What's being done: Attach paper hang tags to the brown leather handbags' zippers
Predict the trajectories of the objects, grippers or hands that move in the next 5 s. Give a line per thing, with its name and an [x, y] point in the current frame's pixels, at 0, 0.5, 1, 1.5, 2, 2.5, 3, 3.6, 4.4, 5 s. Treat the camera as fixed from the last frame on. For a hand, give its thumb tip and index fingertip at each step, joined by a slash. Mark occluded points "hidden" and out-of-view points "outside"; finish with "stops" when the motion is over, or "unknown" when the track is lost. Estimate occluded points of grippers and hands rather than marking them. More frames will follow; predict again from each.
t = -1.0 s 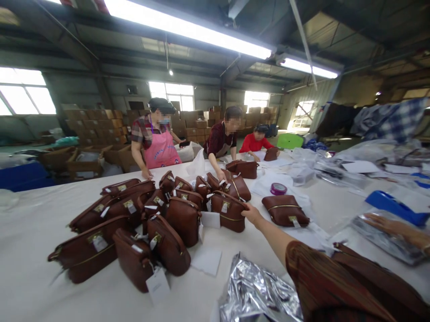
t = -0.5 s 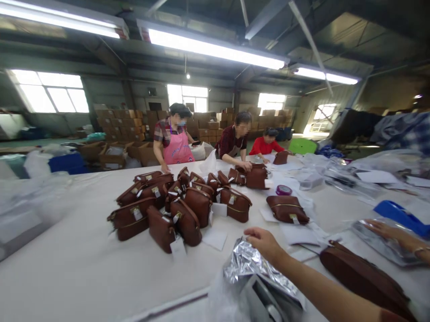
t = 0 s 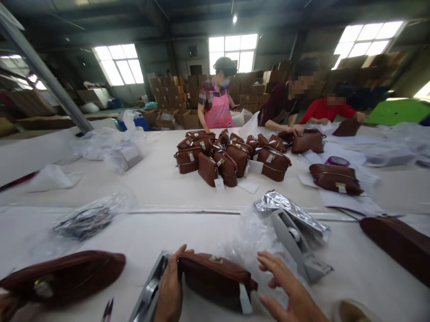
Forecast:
brown leather handbag with gold clasp: [214, 279] [219, 317] outside outside outside outside outside outside outside outside
white paper hang tag: [245, 300] [256, 298] [266, 305] hidden hidden hidden outside outside outside outside
left hand: [173, 258]/[184, 247] outside/[178, 286] outside outside outside outside outside outside outside outside
right hand: [265, 295]/[257, 259] outside/[269, 296] outside outside outside outside [245, 291]/[236, 268] outside outside outside

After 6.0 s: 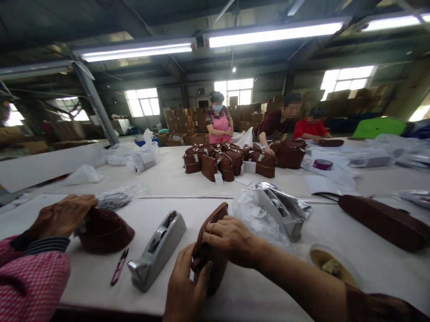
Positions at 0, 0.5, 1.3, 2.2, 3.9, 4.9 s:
brown leather handbag with gold clasp: [211, 250] [210, 250] [211, 246] [215, 245] [213, 242] [214, 239]
left hand: [206, 262]/[200, 244] [206, 263]/[200, 244] [212, 259]/[196, 238] [202, 311]/[199, 284] [208, 285]/[207, 292] unknown
right hand: [208, 244]/[205, 240] [205, 245]/[207, 242] [204, 254]/[202, 249] [223, 301]/[212, 294] [220, 290]/[210, 295] [228, 273]/[220, 272]

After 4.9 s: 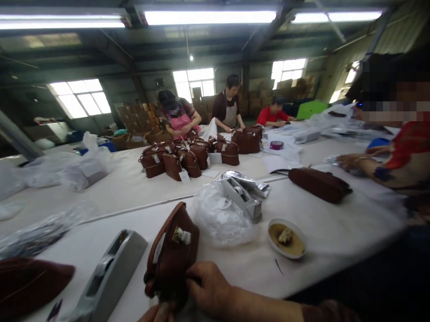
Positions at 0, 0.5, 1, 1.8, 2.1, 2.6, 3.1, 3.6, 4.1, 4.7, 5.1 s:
white paper hang tag: hidden hidden [147, 310] [152, 303] [157, 300] [156, 302] [156, 302] [155, 302] stops
small clear plastic wrap piece: hidden hidden [211, 263] [193, 311] [185, 306] [183, 308] [183, 308] [182, 307] [181, 306] [183, 311] [180, 314]
right hand: [191, 287]/[182, 290] [221, 216]/[225, 216] [215, 261]/[216, 264] [197, 306]/[199, 314] [187, 302]/[188, 308] [183, 305]/[182, 308] [183, 307]/[183, 310] [182, 301]/[186, 310] [180, 299]/[182, 310] [182, 297]/[184, 314] [184, 298]/[182, 311]

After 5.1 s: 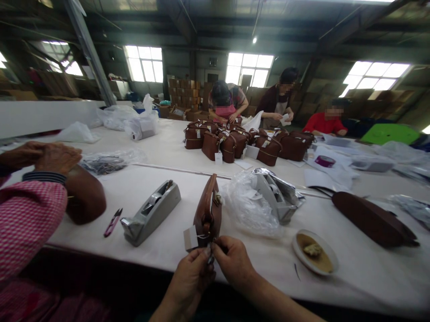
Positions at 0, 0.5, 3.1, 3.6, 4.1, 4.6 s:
right hand: [214, 245]/[210, 253] [214, 245]/[210, 252] [287, 222]/[286, 229] [216, 248]/[217, 258] [213, 248]/[215, 256] [215, 249]/[213, 255]

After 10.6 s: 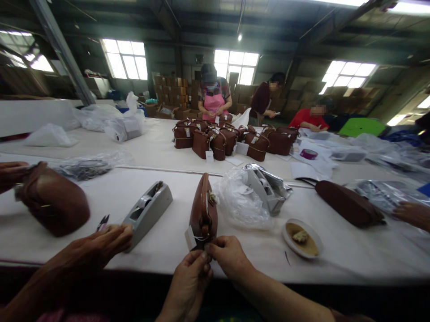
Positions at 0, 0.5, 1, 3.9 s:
left hand: [210, 253]/[205, 254] [201, 262]/[200, 264] [209, 261]/[205, 256] unknown
right hand: [205, 246]/[206, 255] [222, 241]/[220, 236] [216, 245]/[215, 246] [252, 192]/[250, 195]

